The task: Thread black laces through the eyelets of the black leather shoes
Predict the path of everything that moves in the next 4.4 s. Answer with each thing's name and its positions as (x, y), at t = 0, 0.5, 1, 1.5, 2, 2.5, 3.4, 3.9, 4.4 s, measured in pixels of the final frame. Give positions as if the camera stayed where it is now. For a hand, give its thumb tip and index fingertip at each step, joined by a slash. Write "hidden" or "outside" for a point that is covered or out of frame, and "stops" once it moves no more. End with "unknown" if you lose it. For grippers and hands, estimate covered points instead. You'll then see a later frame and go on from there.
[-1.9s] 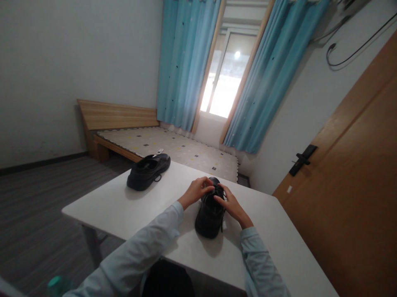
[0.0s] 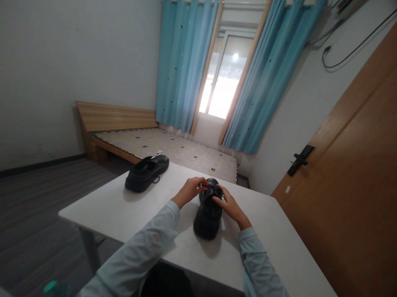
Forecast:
black shoelace: (207, 186) (202, 183) (201, 176) (211, 189) (214, 189) (217, 190) (221, 189) (224, 192) (228, 192)
left hand: (206, 189)/(207, 187) (195, 178)/(198, 180) (196, 173)/(197, 172) (205, 182)/(208, 183) (207, 190)/(212, 184) (207, 190)/(212, 185) (208, 186)/(212, 185) (212, 196)/(212, 183) (211, 196)/(210, 182)
right hand: (213, 198)/(216, 184) (214, 197)/(216, 185) (215, 198)/(217, 185) (220, 191)/(221, 188) (221, 190)/(221, 190) (222, 187)/(222, 189) (224, 187)/(226, 185) (223, 191)/(223, 193) (233, 191)/(234, 192)

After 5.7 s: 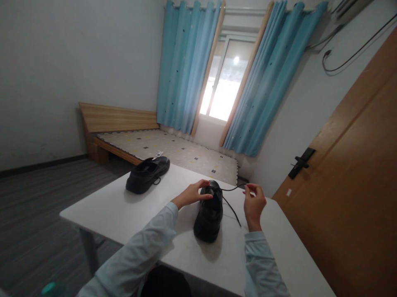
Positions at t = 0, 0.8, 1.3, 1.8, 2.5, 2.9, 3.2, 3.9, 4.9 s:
black shoelace: (229, 191) (212, 190) (211, 191) (210, 189) (209, 189) (209, 189) (208, 189) (205, 182) (203, 179)
left hand: (212, 198)/(211, 185) (206, 189)/(206, 188) (207, 187)/(206, 188) (208, 185)/(207, 186) (208, 183)/(205, 182) (206, 189)/(207, 186) (204, 190)/(206, 188) (197, 173)/(197, 178) (196, 172)/(196, 175)
right hand: (246, 186)/(247, 186) (215, 200)/(218, 186) stops

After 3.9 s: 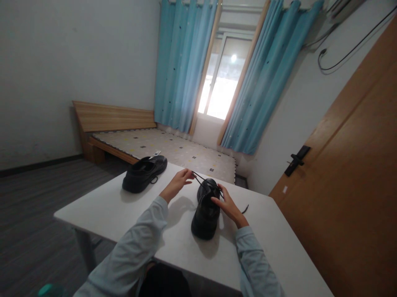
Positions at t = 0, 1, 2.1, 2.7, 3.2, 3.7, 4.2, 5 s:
black shoelace: (201, 179) (199, 176) (213, 182) (226, 187) (229, 191) (228, 196) (236, 201) (209, 182)
left hand: (193, 171)/(194, 175) (192, 169)/(192, 172) (209, 190)/(210, 189) (202, 179)/(204, 179) (202, 185)/(206, 184) (202, 184)/(205, 184) (202, 184)/(204, 184) (200, 179)/(198, 180)
right hand: (212, 198)/(217, 184) (212, 198)/(217, 184) (210, 192)/(211, 187) (239, 180)/(240, 180) (246, 181)/(246, 180) (237, 185)/(236, 184) (212, 194)/(216, 181) (211, 196)/(215, 184)

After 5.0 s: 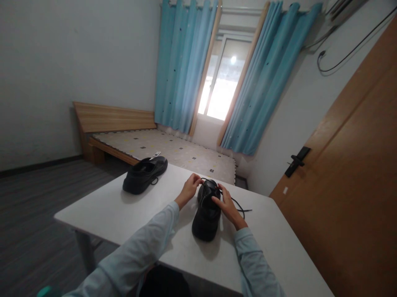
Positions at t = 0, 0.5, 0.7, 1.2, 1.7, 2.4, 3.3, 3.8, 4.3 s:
black shoelace: (211, 183) (202, 176) (201, 176) (198, 188) (196, 178) (192, 183) (181, 169) (175, 172) (179, 183)
left hand: (202, 180)/(200, 181) (193, 171)/(191, 172) (194, 174)/(193, 174) (194, 190)/(193, 192) (182, 166)/(185, 171) (188, 166)/(187, 171) (178, 165)/(174, 167) (176, 162)/(173, 166) (176, 183)/(174, 183)

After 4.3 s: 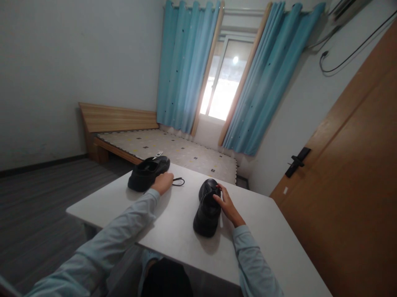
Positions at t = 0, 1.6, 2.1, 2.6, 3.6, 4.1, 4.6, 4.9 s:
black shoelace: (176, 181) (159, 187) stops
right hand: (214, 195)/(217, 184) (215, 196)/(212, 192) (216, 196)/(212, 193) (215, 196)/(213, 192) (218, 191)/(213, 190) (219, 191)/(214, 189) (216, 193)/(212, 188) (208, 207)/(210, 186)

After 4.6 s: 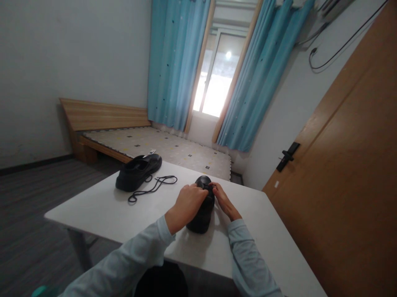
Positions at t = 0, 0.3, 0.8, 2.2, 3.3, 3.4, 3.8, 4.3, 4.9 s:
dark gray insole: hidden (204, 199) (203, 204) (187, 208) (183, 210) (185, 210) (197, 203) (198, 201) (175, 178)
left hand: (203, 196)/(203, 199) (201, 199)/(203, 195) (202, 196)/(203, 195) (162, 217)/(176, 219) (145, 243)/(162, 236) (149, 244)/(167, 237) (182, 236)/(188, 228) (194, 195)/(196, 185) (172, 175)/(172, 168)
right hand: (214, 188)/(209, 184) (206, 203)/(207, 182) (204, 200)/(205, 186) (204, 194)/(202, 188) (208, 187)/(206, 193) (208, 188)/(206, 194) (211, 185)/(211, 190) (215, 183)/(212, 186) (215, 183)/(208, 186)

